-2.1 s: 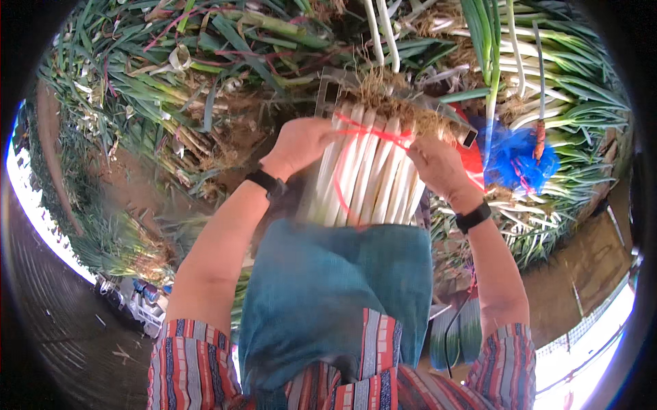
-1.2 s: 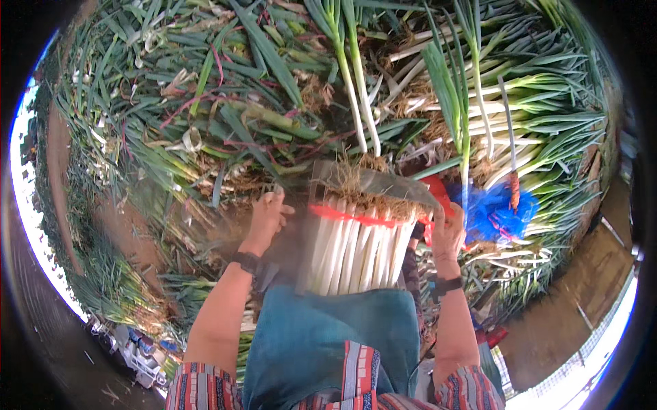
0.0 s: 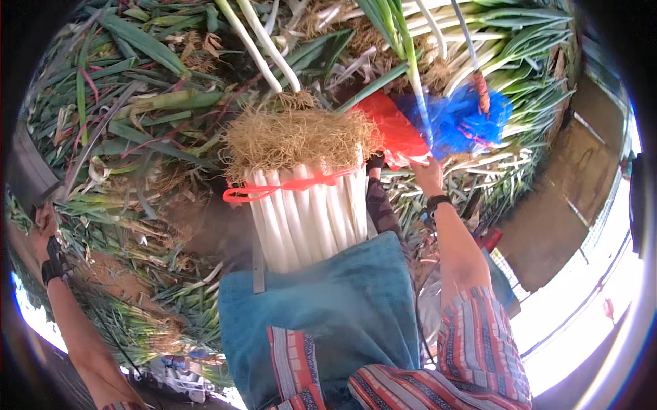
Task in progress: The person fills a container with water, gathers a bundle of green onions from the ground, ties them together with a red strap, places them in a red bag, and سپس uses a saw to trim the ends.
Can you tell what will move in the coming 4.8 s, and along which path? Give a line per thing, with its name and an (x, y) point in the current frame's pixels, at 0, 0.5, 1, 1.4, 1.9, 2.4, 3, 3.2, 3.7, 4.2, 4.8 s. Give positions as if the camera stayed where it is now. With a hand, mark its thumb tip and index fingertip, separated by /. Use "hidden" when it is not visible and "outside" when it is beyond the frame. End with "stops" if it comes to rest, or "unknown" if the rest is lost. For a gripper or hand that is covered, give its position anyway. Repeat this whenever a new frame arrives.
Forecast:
red plastic bag: (395, 131) (440, 146) (505, 236) (401, 225) (408, 256) (472, 240) (451, 240) (455, 270) (454, 295) (375, 324) (305, 155)
left hand: (34, 212)/(40, 202) (133, 209)/(133, 196) (455, 227)/(428, 195) (337, 264)/(340, 265) (349, 260)/(323, 245) (425, 253)/(422, 251) (417, 258)/(417, 251) (434, 291)/(446, 283) (377, 268)/(372, 268) (288, 317)/(280, 314) (235, 119)/(235, 114)
right hand: (412, 161)/(427, 155) (461, 146)/(459, 144) (511, 212)/(498, 199) (447, 226)/(436, 216) (423, 246)/(429, 252) (463, 245)/(466, 249) (435, 281)/(436, 277) (442, 291)/(443, 292) (481, 298)/(482, 298) (443, 271)/(444, 264) (368, 105)/(365, 107)

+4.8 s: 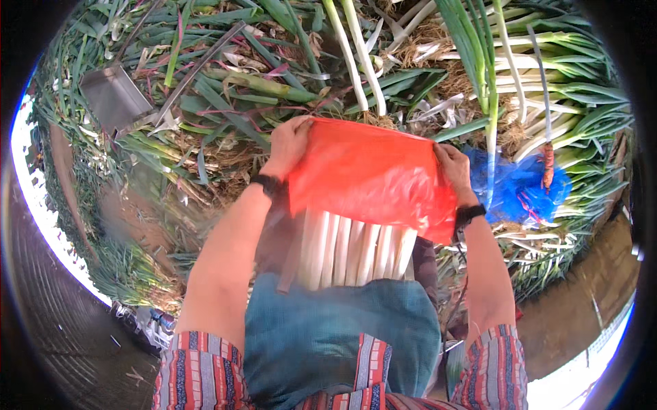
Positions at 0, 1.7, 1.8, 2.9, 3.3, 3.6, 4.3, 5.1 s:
bundle of green onions: (357, 236) (348, 254) (348, 256) (327, 225) (311, 210) (364, 234) stops
red plastic bag: (370, 176) (358, 187) (359, 186) (355, 158) stops
blue mesh bag with red drawstring: (518, 191) (518, 191) (518, 191) (518, 191) (517, 206) (538, 297) (554, 271) (585, 306)
blue mesh bag with yellow drawstring: hidden hidden hidden hidden (470, 181) (537, 229) (459, 275) (500, 268)
left hand: (312, 120)/(313, 116) (293, 212)/(302, 205) (292, 212)/(298, 206) (282, 195)/(286, 198) (259, 197)/(262, 200) (307, 218)/(302, 212) (559, 293)/(549, 297) (589, 363)/(610, 314)
right hand: (439, 147)/(435, 148) (401, 187)/(395, 184) (401, 189)/(395, 184) (501, 212)/(497, 209) (530, 254)/(531, 250) (543, 331)/(542, 330) (512, 344)/(506, 346) (560, 324)/(573, 299)

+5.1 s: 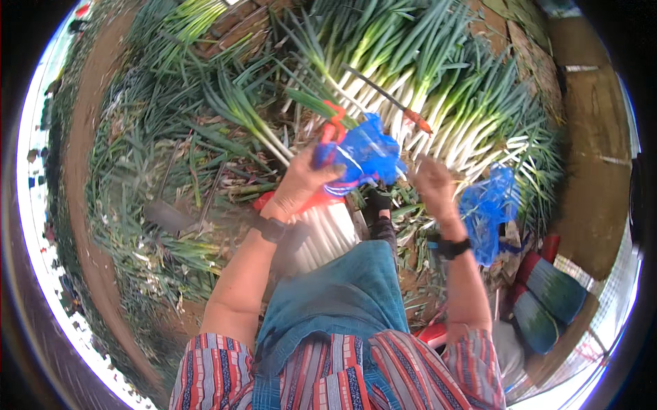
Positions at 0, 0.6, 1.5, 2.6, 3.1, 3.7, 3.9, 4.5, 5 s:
blue mesh bag with red drawstring: (359, 156) (349, 187) (364, 250) (345, 227) (342, 266) (252, 109) (279, 126) (303, 177) (318, 206)
left hand: (341, 162)/(340, 144) (320, 181)/(323, 166) (336, 276)/(329, 264) (256, 199)/(254, 201) (258, 257)/(256, 253) (201, 176)/(194, 175) (242, 185)/(240, 183) (282, 233)/(282, 235) (281, 262)/(286, 258)
right hand: (420, 178)/(427, 161) (374, 179)/(370, 178) (403, 263)/(404, 260) (450, 263)/(452, 257) (438, 285)/(437, 286) (351, 102)/(354, 85) (344, 131)/(344, 131) (369, 197)/(366, 201) (382, 219)/(380, 221)

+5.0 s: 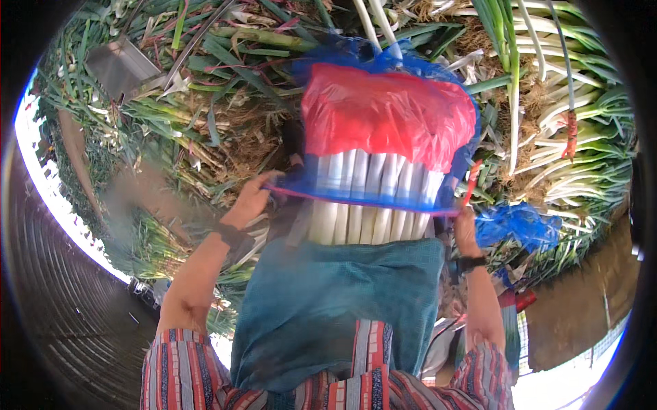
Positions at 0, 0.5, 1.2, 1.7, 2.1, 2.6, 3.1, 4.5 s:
blue mesh bag with red drawstring: (382, 128) (376, 141) (377, 136) (376, 149) (377, 149) (374, 165) (369, 179) (348, 163)
left hand: (275, 191)/(285, 183) (280, 219)/(280, 213) (281, 217)/(284, 209) (283, 215)/(285, 204) (282, 202)/(293, 192) (277, 222)/(283, 208) (315, 280)/(326, 272) (390, 210)/(379, 163)
right hand: (455, 203)/(449, 201) (452, 229)/(443, 216) (448, 236)/(443, 218) (451, 227)/(445, 213) (452, 213)/(447, 199) (400, 263)/(407, 254) (383, 269)/(386, 266) (466, 223)/(467, 217)

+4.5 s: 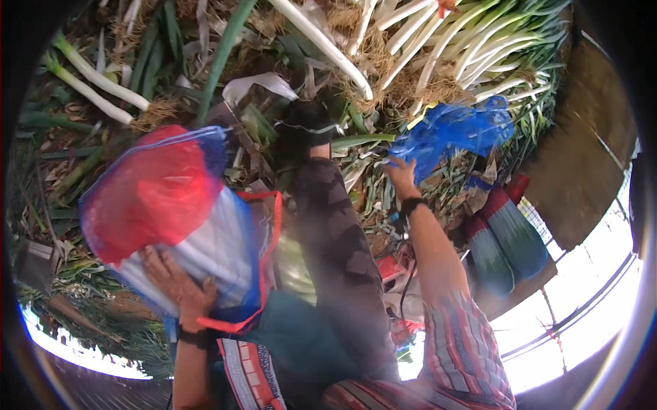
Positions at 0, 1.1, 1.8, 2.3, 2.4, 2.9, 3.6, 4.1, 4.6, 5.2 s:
bundle of green onions: (190, 238) (158, 271) stops
blue mesh bag with red drawstring: (185, 228) outside stops
blue mesh bag with yellow drawstring: (452, 133) (86, 401) (94, 305) (87, 310) (84, 315) (93, 289) (86, 351) (89, 315) (105, 357) hidden

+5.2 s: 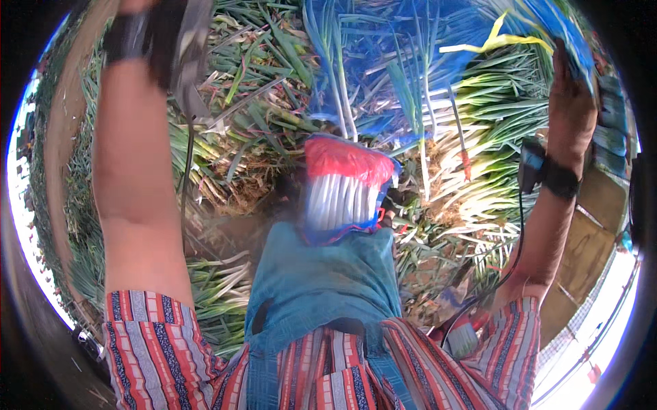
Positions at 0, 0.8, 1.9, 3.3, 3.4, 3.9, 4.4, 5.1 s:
blue mesh bag with yellow drawstring: (411, 61) (371, 123) (356, 161) (359, 164) (368, 179) (352, 170) (349, 185) (349, 187)
left hand: outside (317, 150)/(314, 153) (307, 172)/(310, 172) (320, 178)/(323, 174) (317, 210)/(321, 207) (307, 196)/(311, 192) (303, 214)/(304, 204) (302, 227)/(303, 213)
right hand: (536, 74)/(537, 68) (390, 176)/(389, 179) (389, 215)/(387, 203) (410, 211)/(407, 207) (415, 235)/(413, 227) (394, 205)/(391, 197) (389, 225)/(387, 214) (381, 237)/(372, 239)

